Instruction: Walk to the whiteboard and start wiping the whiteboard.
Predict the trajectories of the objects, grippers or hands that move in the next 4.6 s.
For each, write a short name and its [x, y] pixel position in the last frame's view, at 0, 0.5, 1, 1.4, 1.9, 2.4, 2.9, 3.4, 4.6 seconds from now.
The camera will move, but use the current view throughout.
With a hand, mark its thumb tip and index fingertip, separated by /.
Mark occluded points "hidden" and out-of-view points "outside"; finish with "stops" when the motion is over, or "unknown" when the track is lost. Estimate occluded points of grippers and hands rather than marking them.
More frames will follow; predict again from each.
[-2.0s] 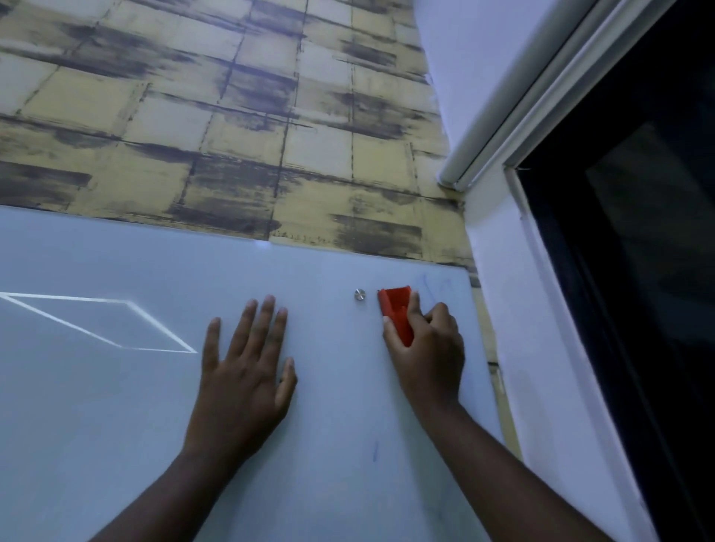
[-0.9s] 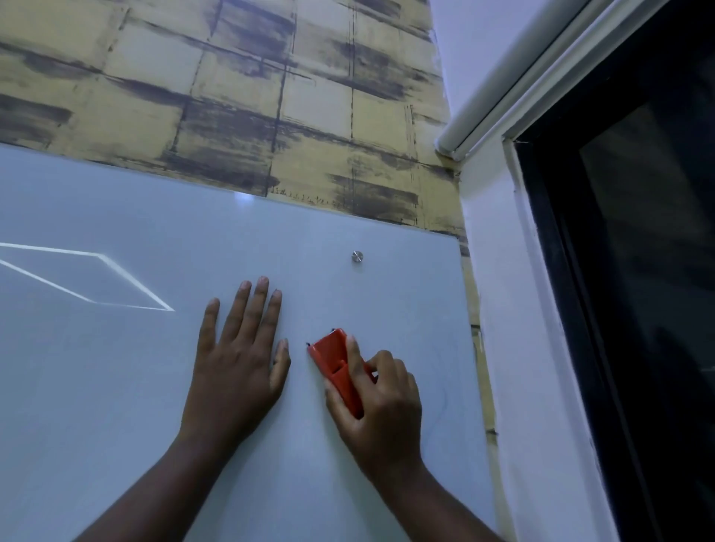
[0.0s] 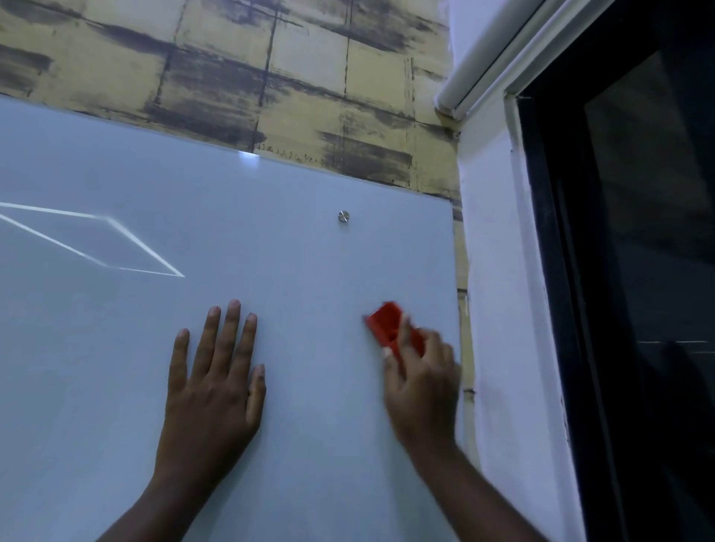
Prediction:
red board eraser: [395, 333] [450, 335] [320, 500] [446, 429] outside outside outside outside outside
left hand: [250, 371]/[239, 317] [251, 402]/[239, 348] [251, 434]/[238, 377] [246, 462]/[235, 402] [244, 497]/[231, 435] outside/[224, 482] outside/[218, 526] outside outside
right hand: [395, 353]/[411, 320] [441, 352]/[464, 322] outside/[328, 469] [436, 455]/[467, 411] outside/[343, 540] outside outside outside outside

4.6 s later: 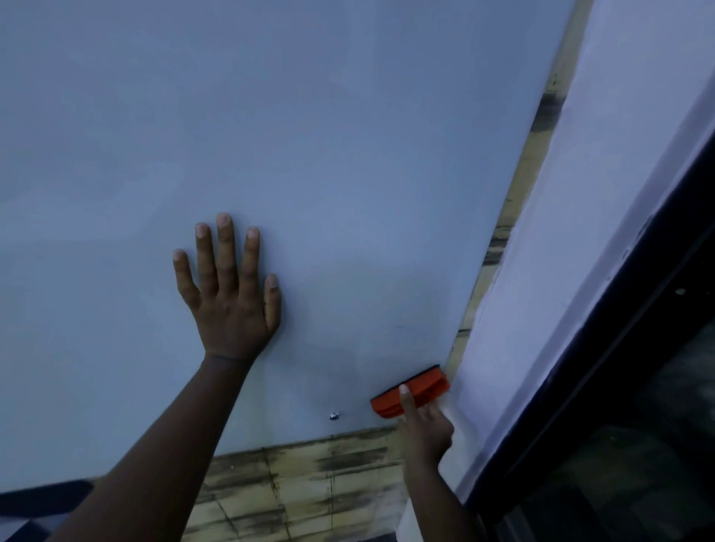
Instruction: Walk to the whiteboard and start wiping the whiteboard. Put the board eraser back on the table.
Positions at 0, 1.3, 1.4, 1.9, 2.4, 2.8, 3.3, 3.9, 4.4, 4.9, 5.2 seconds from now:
red board eraser: [410, 392] [400, 385] [391, 403] [364, 441] [408, 313] [398, 358] [392, 413] [265, 406] [185, 288] [7, 22] [29, 2]
left hand: [264, 271]/[237, 226] [268, 301]/[244, 263] [268, 303]/[244, 263] [271, 309]/[250, 271] [272, 315]/[254, 278] [272, 327]/[256, 292] [264, 355]/[253, 322] [155, 373]/[152, 342] unknown
right hand: [404, 380]/[405, 398] [401, 377]/[396, 386] [396, 394]/[389, 401] [374, 435]/[367, 445] [390, 316]/[422, 307] [377, 368]/[414, 349] [383, 409]/[381, 427] [269, 382]/[269, 407] unknown

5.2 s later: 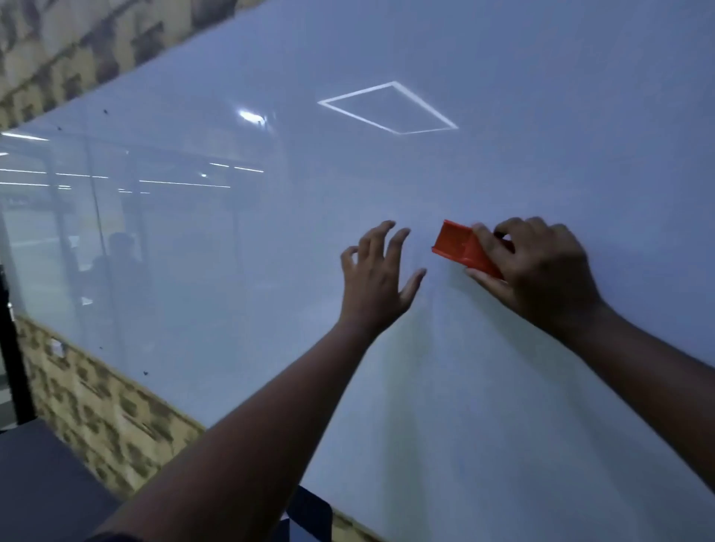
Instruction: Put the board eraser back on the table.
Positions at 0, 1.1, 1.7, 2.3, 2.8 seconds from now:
red board eraser: [470, 248] outside outside outside outside
left hand: [418, 270]/[398, 236] outside outside unknown
right hand: [478, 256]/[495, 216] outside outside outside outside

